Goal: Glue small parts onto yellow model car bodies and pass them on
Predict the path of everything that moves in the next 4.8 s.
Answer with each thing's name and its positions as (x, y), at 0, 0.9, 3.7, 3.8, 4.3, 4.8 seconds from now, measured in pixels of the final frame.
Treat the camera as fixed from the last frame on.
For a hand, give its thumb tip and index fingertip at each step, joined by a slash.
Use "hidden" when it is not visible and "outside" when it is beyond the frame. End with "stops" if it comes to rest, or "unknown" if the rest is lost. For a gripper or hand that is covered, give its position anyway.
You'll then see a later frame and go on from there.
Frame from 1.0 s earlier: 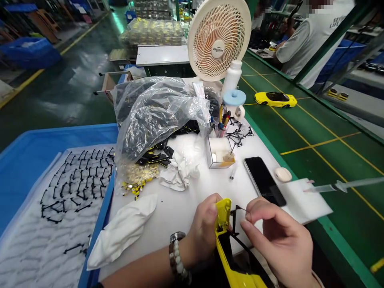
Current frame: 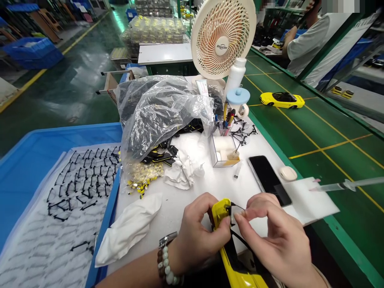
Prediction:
yellow model car body: (236, 256) (223, 243) (260, 280) (258, 276) (256, 274) (259, 282)
black and yellow door panel: hidden hidden (259, 246) (251, 237) (247, 235) hidden
left hand: (225, 219)/(223, 223) (224, 222)/(215, 224) (245, 246)/(257, 240) (243, 243)/(253, 241) (243, 243)/(247, 243) outside/(275, 287)
right hand: (241, 218)/(247, 224) (161, 125)/(170, 134) (260, 261)/(256, 259) (247, 247)/(241, 233) (271, 258)/(254, 211) (264, 234)/(261, 253)

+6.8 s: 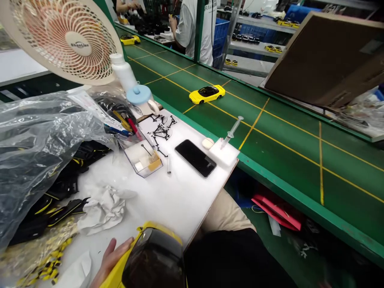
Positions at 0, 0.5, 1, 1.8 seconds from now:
yellow model car body: hidden (192, 286) outside (191, 207)

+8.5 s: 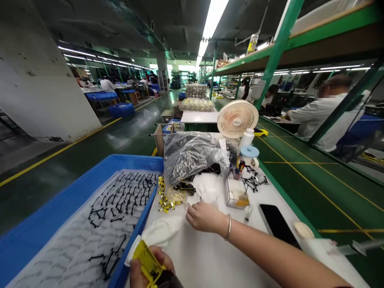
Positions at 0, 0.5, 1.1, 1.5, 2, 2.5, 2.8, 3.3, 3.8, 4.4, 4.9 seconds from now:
yellow model car body: hidden (213, 282) outside outside outside outside outside (249, 282) outside outside (257, 287)
small yellow side mirror: hidden hidden (236, 248) (237, 241) (239, 244) (246, 259) (247, 268) hidden hidden hidden hidden
white glue squeeze bottle: hidden hidden hidden hidden hidden hidden hidden hidden hidden (264, 216) (282, 261)
right hand: (189, 220)/(191, 218) (235, 239)/(237, 247) (234, 248)/(240, 258) (237, 253)/(242, 258) (235, 250)/(244, 261) (252, 260)/(262, 278) (249, 267)/(258, 284) (248, 266)/(253, 281) (221, 220)/(223, 210) (265, 215)/(266, 221) (276, 260)/(277, 254)

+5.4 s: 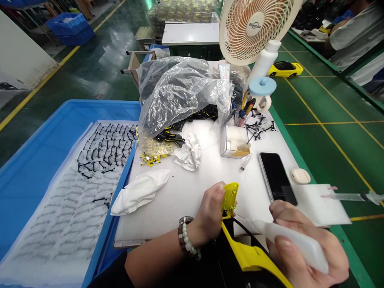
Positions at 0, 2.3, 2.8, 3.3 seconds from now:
yellow model car body: (246, 248) hidden hidden (234, 241)
thin applicator stick: hidden hidden (258, 140) (262, 223)

